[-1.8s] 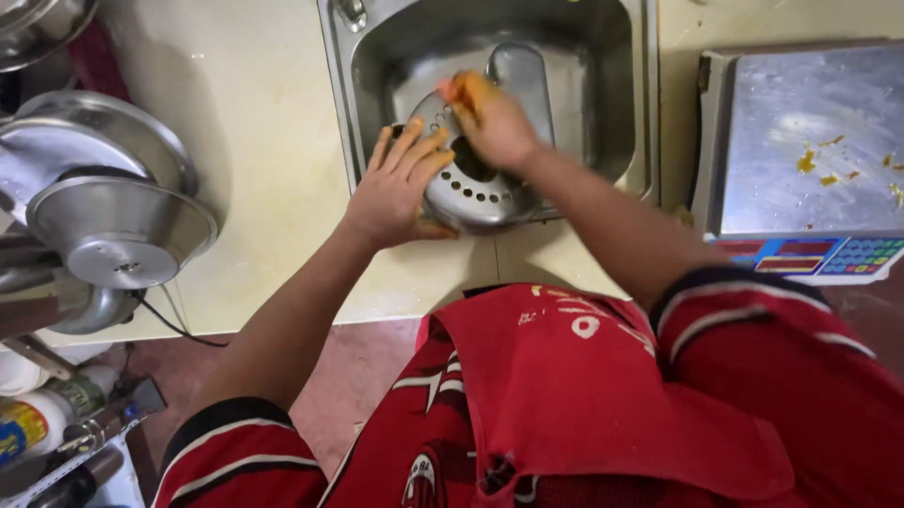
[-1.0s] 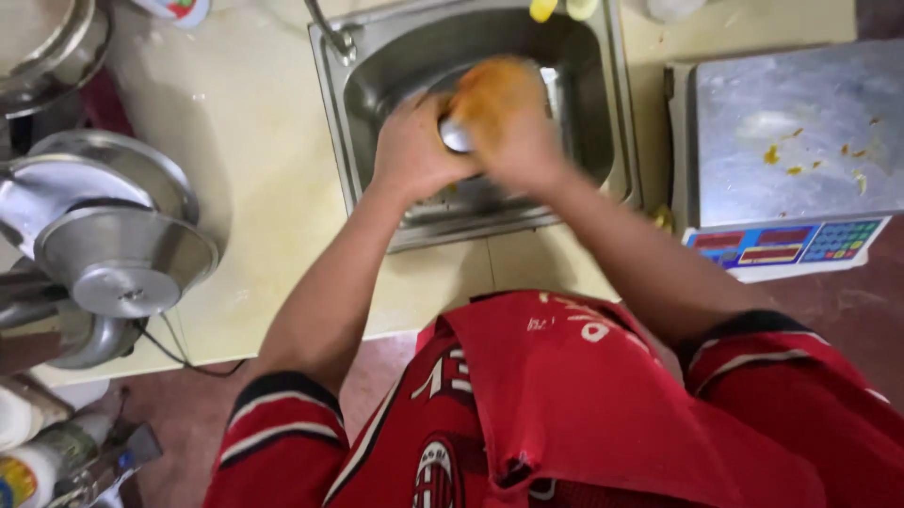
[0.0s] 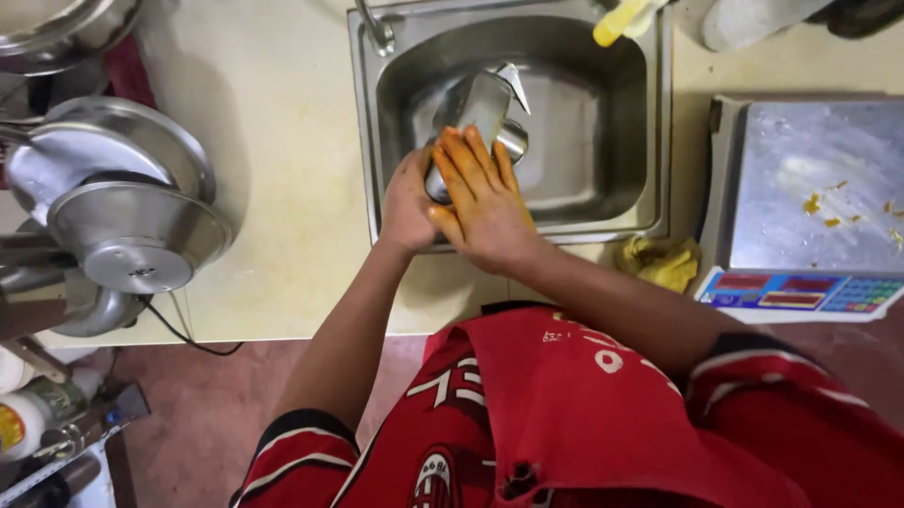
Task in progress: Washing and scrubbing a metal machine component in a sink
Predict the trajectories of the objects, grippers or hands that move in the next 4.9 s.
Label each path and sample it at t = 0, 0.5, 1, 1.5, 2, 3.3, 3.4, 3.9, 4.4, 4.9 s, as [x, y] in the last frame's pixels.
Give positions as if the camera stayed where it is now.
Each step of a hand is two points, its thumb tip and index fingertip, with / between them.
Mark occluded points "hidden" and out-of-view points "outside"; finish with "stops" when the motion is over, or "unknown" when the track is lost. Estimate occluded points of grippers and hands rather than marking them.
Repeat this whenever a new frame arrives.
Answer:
metal machine housing with cylindrical chute: [476, 124] [475, 129] [472, 148] [463, 147] [453, 142] [475, 141] [476, 145] [446, 124] [506, 149] [538, 162]
small orange scrubber: [449, 134] [450, 129] [500, 74] [534, 82] [491, 79] [578, 137] [539, 144] [506, 117] hidden hidden
left hand: [467, 197]/[445, 152] [461, 205]/[442, 164] [456, 213]/[436, 170] [443, 208]/[425, 160] [439, 201]/[422, 165] [428, 68]/[455, 101] [420, 75]/[449, 106] [515, 143]/[459, 135] [401, 96]/[426, 103] [418, 143]/[454, 150]
right hand: [428, 201]/[437, 143] [443, 199]/[435, 152] [500, 70]/[492, 77] [553, 40]/[536, 68] [506, 56]/[493, 77] [580, 150]/[579, 131] [549, 145]/[551, 126] [520, 92]/[505, 115] [608, 123]/[578, 132] [623, 104]/[580, 110]

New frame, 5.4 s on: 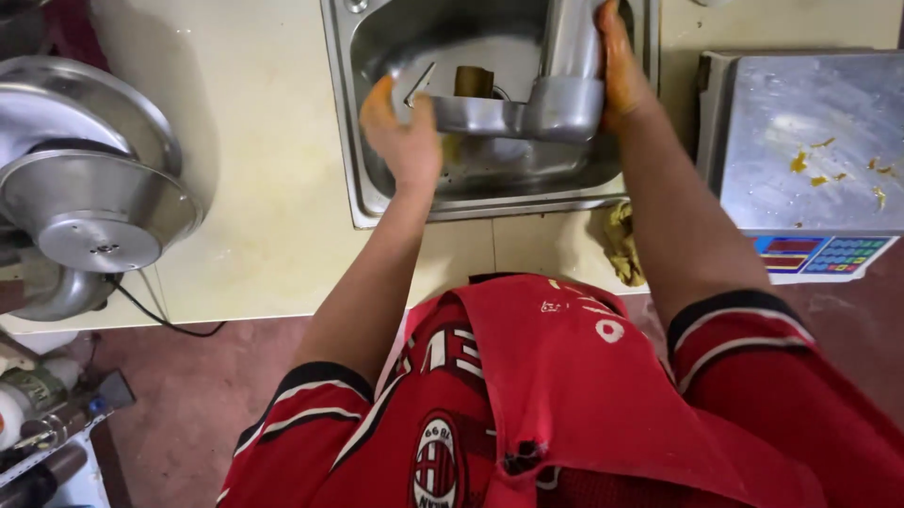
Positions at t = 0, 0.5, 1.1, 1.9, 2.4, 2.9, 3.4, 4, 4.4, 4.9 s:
metal machine housing with cylindrical chute: [530, 102] [523, 69] [450, 76] [466, 82] [490, 103] [450, 88] [445, 97] [443, 102] [443, 99] [473, 90]
small orange scrubber: hidden hidden [544, 13] outside [434, 12] outside outside outside outside [396, 42]
left hand: [421, 96]/[401, 83] [560, 73]/[536, 73] [442, 44]/[478, 46] [462, 52]/[436, 49] [457, 118]/[437, 71] [399, 135]/[396, 104] [368, 157]/[366, 150] outside [434, 79]/[398, 33] [455, 149]/[407, 74]
right hand: [609, 7]/[571, 6] outside/[563, 12] [479, 21]/[494, 12] [525, 1]/outside [418, 42]/[407, 17] [419, 15]/outside [414, 20]/outside [415, 22]/[415, 4] [416, 12]/outside [407, 52]/[392, 40]

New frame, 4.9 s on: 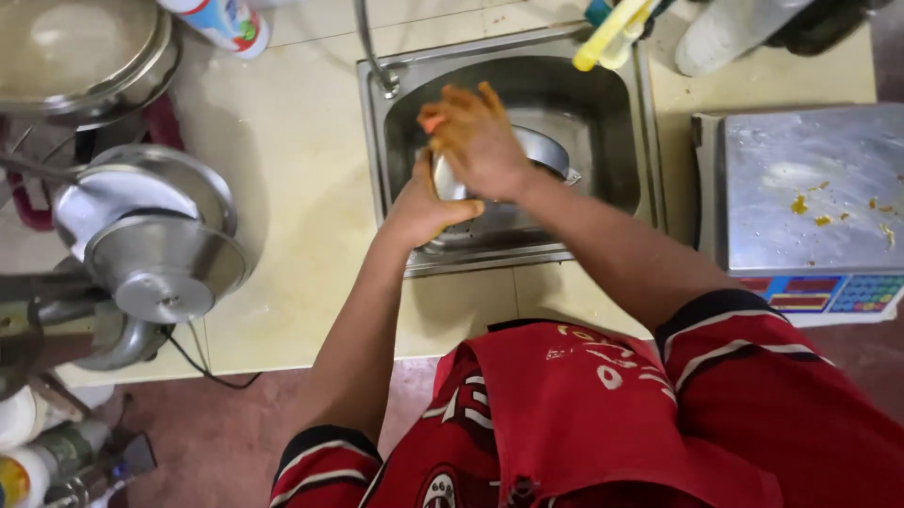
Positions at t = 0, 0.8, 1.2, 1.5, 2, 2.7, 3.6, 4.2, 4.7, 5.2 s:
metal machine housing with cylindrical chute: [494, 158] [475, 132] [489, 145] [505, 151] [510, 144] [515, 129] [529, 131] [539, 133] [523, 131] [511, 126]
small orange scrubber: [429, 123] [486, 136] [532, 153] [574, 143] [555, 149] hidden hidden hidden [573, 107] [558, 113]
clear soap bottle with yellow cap: [734, 31] [734, 31] [734, 31] [734, 31] [734, 31] [734, 31] [567, 126] [459, 216] [383, 111] [293, 19]
left hand: [480, 206]/[438, 147] [451, 120]/[504, 129] [508, 125]/[529, 143] [518, 126]/[526, 144] [523, 121]/[558, 142] [694, 127]/[650, 115] [644, 155]/[608, 31] [505, 244]/[484, 188] [419, 142]/[371, 58] outside
right hand: [438, 130]/[426, 122] [476, 172]/[476, 137] [518, 189]/[519, 147] [578, 141]/[583, 103] [544, 160]/[550, 130] [540, 151]/[561, 131] [539, 128]/[547, 120] [538, 144]/[543, 134] [534, 138]/[556, 110] [514, 160]/[570, 83]

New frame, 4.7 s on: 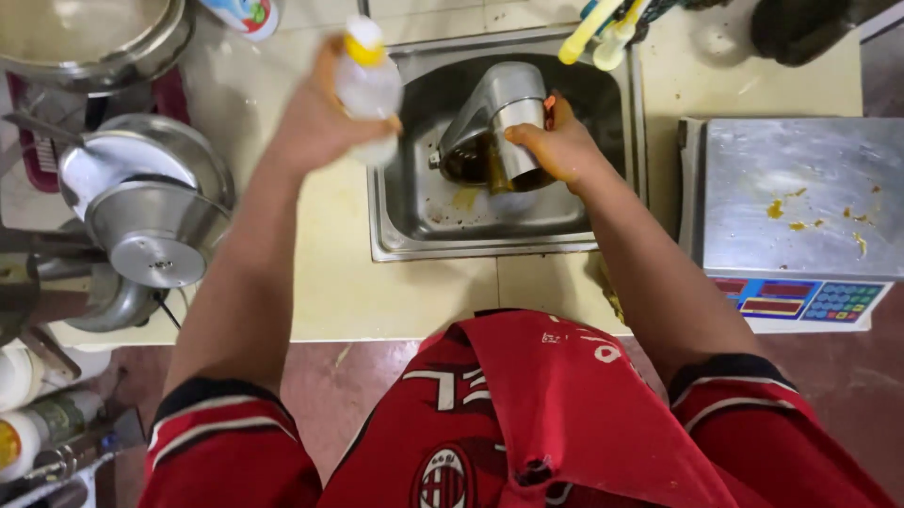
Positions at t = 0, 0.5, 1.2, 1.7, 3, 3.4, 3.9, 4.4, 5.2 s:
small orange scrubber: [549, 103] [534, 107] [547, 108] [530, 113] [536, 195] [525, 82] [525, 53] [568, 100] [505, 64]
clear soap bottle with yellow cap: [367, 96] [292, 7] [302, 19] stops
left hand: [395, 126]/[354, 43] outside [541, 81]/[546, 71] [529, 72]/[540, 80] [489, 64]/[491, 82] [494, 158]/[476, 73] [487, 148]/[460, 103] [534, 129]/[481, 93] [515, 147]/[497, 88]
right hand: [510, 131]/[536, 106] [490, 150]/[548, 79] [506, 145]/[545, 103] [508, 155]/[534, 108] [554, 126]/[536, 138] [534, 72]/[525, 79] [509, 83]/[511, 47] [570, 93]/[555, 105] [505, 108]/[496, 77]

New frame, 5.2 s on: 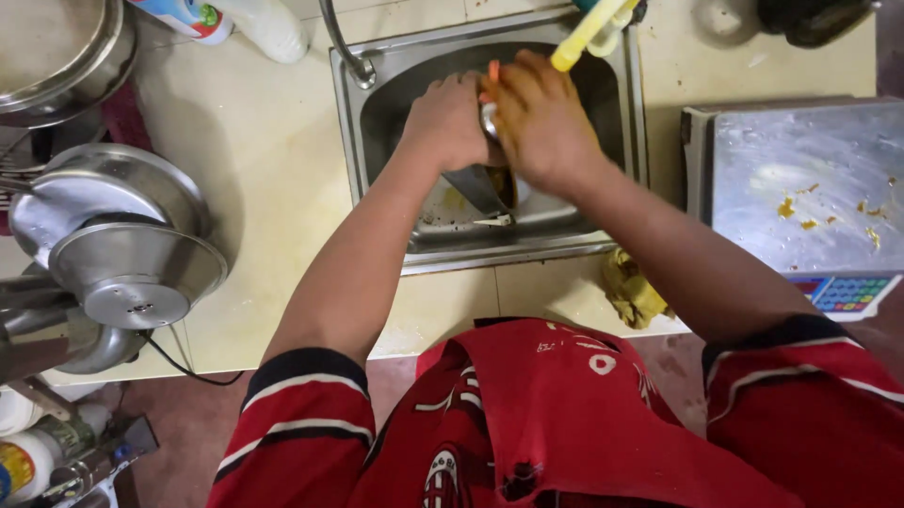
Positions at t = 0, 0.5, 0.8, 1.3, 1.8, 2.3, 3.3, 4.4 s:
metal machine housing with cylindrical chute: [487, 148] [501, 142] [513, 158] [531, 170] [525, 144] [516, 127] [525, 145] [504, 123]
small orange scrubber: [494, 71] [517, 77] [540, 97] [573, 80] [561, 87] [558, 101] hidden [503, 121]
left hand: [509, 158]/[486, 92] [500, 173]/[491, 105] [506, 187]/[506, 110] [555, 179]/[533, 125] [551, 157]/[522, 130] [531, 99]/[520, 92] [530, 88]/[539, 101] [531, 156]/[466, 76]
right hand: [497, 119]/[485, 84] [531, 66]/[517, 68] [552, 87]/[532, 102] [549, 94]/[559, 97] [545, 121]/[572, 74] [532, 145]/[554, 92] [562, 62]/[545, 88] [525, 125]/[509, 114]

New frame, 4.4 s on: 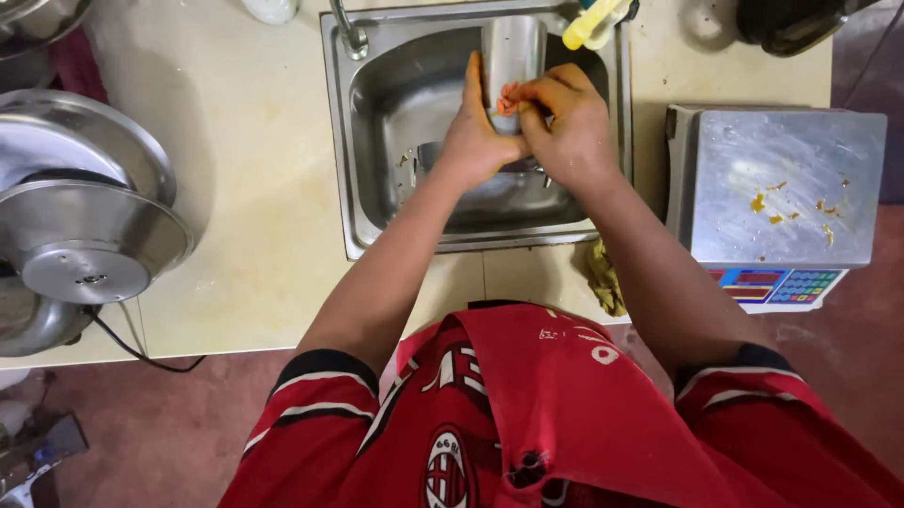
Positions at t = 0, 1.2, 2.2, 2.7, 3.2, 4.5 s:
metal machine housing with cylindrical chute: [508, 102] [524, 114] [505, 113] [496, 112] [493, 94] [494, 105]
small orange scrubber: [508, 99] [525, 103] [533, 94] [524, 121] [509, 115] hidden
left hand: [532, 137]/[470, 52] [563, 145]/[495, 60] [534, 140]/[469, 63] [520, 148]/[461, 71] [486, 86]/[464, 66] [454, 38]/[498, 80]
right hand: [531, 104]/[516, 92] [526, 119]/[531, 78] [535, 109]/[522, 82] [547, 91]/[531, 94] [501, 106]/[529, 76] [520, 66]/[545, 49]

